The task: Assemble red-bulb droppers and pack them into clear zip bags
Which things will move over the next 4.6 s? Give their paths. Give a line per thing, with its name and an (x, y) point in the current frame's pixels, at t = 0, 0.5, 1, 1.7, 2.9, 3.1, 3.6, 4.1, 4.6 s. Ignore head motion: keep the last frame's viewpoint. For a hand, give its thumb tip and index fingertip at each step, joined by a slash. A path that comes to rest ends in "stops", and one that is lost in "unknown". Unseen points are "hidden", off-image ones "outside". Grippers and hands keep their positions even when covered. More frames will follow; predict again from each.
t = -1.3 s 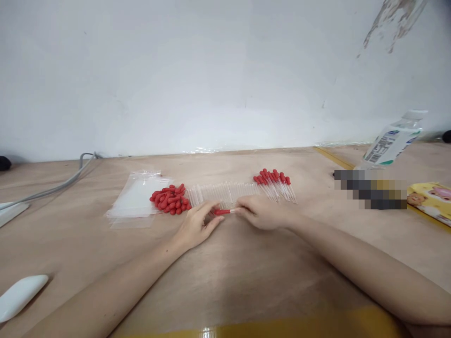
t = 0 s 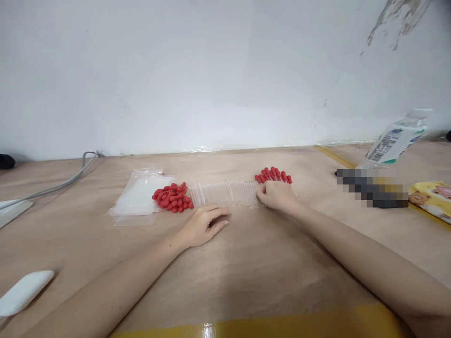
clear dropper tube: hidden (244, 193) (242, 194) (241, 197) (232, 211) (231, 213) (230, 218) (248, 191) (278, 185)
red rubber bulb: hidden hidden (176, 186) (212, 202) (217, 214) (216, 215) (215, 219) (233, 184) (269, 170)
left hand: (227, 221)/(233, 215) (185, 182)/(183, 184) (182, 183)/(177, 187) (215, 204)/(214, 206) (223, 217)/(224, 212) (223, 217)/(224, 216) (223, 221)/(227, 218) (219, 214)/(219, 200) (226, 227)/(234, 218)
right hand: (261, 191)/(265, 199) (249, 192)/(250, 194) (246, 197)/(246, 199) (248, 200)/(240, 197) (239, 214)/(232, 210) (240, 212)/(234, 213) (233, 217)/(231, 220) (250, 193)/(247, 195) (268, 176)/(277, 183)

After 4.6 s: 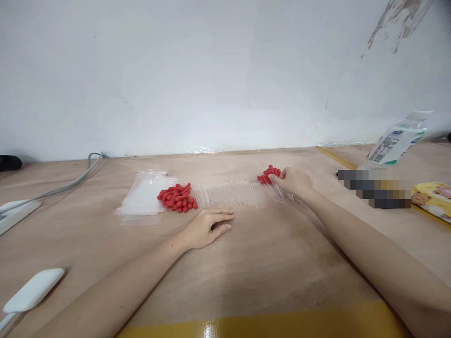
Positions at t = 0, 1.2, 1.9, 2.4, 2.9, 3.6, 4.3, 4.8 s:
clear dropper tube: hidden (244, 195) (233, 208) (232, 214) (236, 218) (234, 223) (285, 181) (283, 183)
red rubber bulb: hidden (188, 185) (218, 211) (218, 212) (221, 221) (223, 225) (278, 167) (276, 169)
left hand: (231, 227)/(238, 218) (193, 186)/(188, 188) (222, 215)/(222, 211) (222, 214)/(223, 217) (228, 221)/(229, 227) (229, 226)/(228, 228) (226, 234)/(237, 219) (225, 236)/(237, 219)
right hand: (271, 176)/(280, 183) (251, 200)/(250, 200) (240, 212)/(236, 211) (237, 216)/(232, 219) (241, 217)/(239, 221) (233, 220)/(240, 232) (282, 175)/(286, 180) (282, 180)/(287, 184)

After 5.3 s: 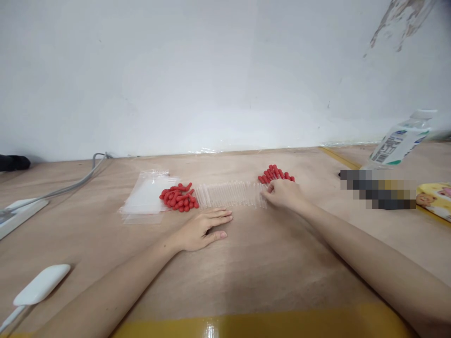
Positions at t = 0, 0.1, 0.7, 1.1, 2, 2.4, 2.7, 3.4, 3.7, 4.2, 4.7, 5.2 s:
clear dropper tube: hidden hidden (244, 196) (241, 199) (242, 203) (239, 204) (235, 207) (232, 210) stops
red rubber bulb: hidden hidden hidden (173, 181) (218, 212) (219, 213) (218, 210) (217, 208) (218, 211) (218, 214) (221, 216) (239, 198)
right hand: (263, 191)/(270, 197) (264, 194)/(269, 200) (249, 198)/(252, 200) (248, 202)/(246, 202) (248, 204)/(243, 204) (244, 207)/(242, 207) (240, 210)/(238, 209) (235, 216)/(235, 217) (236, 215)/(233, 216) (237, 214)/(235, 214) (239, 214)/(235, 215) (234, 213)/(233, 212)

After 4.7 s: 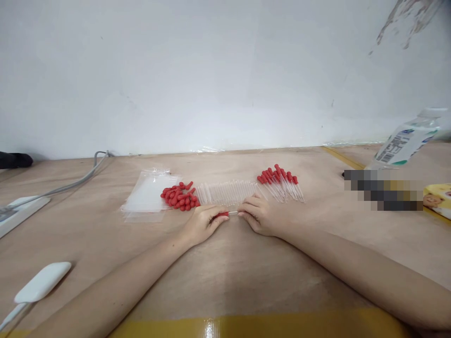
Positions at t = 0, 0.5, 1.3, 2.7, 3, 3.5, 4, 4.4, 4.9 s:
clear dropper tube: (236, 213) (235, 212) (274, 187) hidden hidden hidden hidden hidden hidden
red rubber bulb: (223, 215) (241, 197) (261, 179) (257, 180) stops
clear dropper tube: hidden hidden hidden (237, 203) (237, 202) (235, 209) (236, 208) (237, 214) (235, 216)
red rubber bulb: hidden hidden hidden (221, 204) (223, 203) (221, 207) (222, 209) (222, 216) (224, 217)
left hand: (228, 216)/(231, 213) (228, 215)/(233, 210) (223, 216)/(229, 203) (219, 209)/(222, 205) (224, 209)/(225, 205) (225, 209)/(229, 208) (228, 213)/(230, 210) (230, 218)/(233, 216) (230, 219)/(233, 221)
right hand: (242, 213)/(237, 214) (236, 212)/(234, 211) (275, 179)/(274, 182) (244, 206)/(236, 202) (243, 208)/(236, 203) (241, 212)/(234, 210) (244, 210)/(238, 207) (243, 212)/(241, 215) (236, 215)/(236, 219)

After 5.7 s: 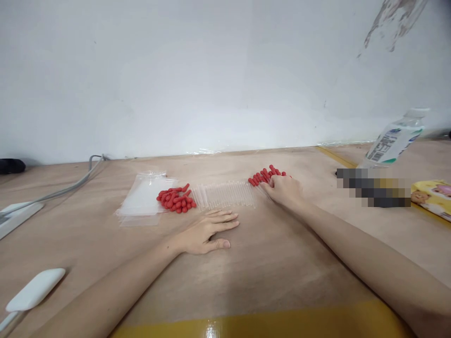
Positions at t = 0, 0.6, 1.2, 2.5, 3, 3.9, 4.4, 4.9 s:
clear dropper tube: hidden hidden (251, 192) (230, 211) (232, 211) (239, 212) (272, 188) hidden
red rubber bulb: hidden hidden (184, 189) (218, 212) (217, 213) (225, 208) (262, 176) hidden
left hand: (230, 246)/(243, 223) (193, 197)/(194, 199) (193, 193)/(193, 197) (220, 213)/(222, 213) (223, 215)/(224, 211) (219, 215)/(222, 202) (227, 235)/(237, 225) (226, 233)/(237, 225)
right hand: (264, 183)/(271, 191) (258, 194)/(261, 201) (252, 188)/(253, 191) (237, 211)/(234, 215) (239, 210)/(235, 211) (245, 212)/(243, 219) (266, 181)/(274, 191) (255, 192)/(260, 198)

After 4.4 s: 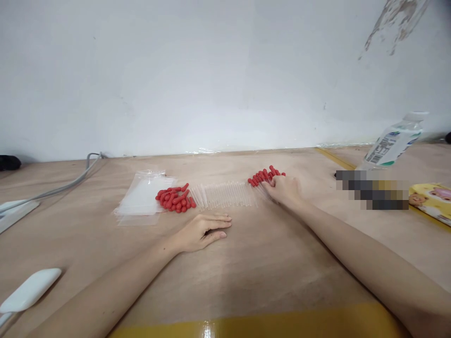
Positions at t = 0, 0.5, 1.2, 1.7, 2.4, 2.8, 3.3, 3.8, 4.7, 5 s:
clear dropper tube: hidden hidden (238, 195) (238, 199) (229, 210) (230, 215) (227, 211) (230, 215) (256, 185) (279, 185)
red rubber bulb: hidden hidden (184, 187) (197, 178) (214, 210) (217, 217) (213, 210) (214, 216) (244, 175) (272, 171)
left hand: (226, 235)/(237, 226) (225, 233)/(236, 225) (188, 182)/(179, 183) (201, 181)/(198, 183) (218, 212)/(219, 213) (220, 216)/(222, 219) (217, 211)/(218, 210) (221, 218)/(222, 218) (219, 219)/(223, 209) (221, 222)/(228, 215)
right hand: (265, 182)/(273, 192) (255, 193)/(259, 198) (245, 199)/(242, 197) (245, 201)/(241, 201) (236, 214)/(232, 213) (236, 213)/(232, 215) (233, 212)/(230, 216) (235, 214)/(231, 216) (256, 187)/(255, 191) (272, 179)/(276, 187)

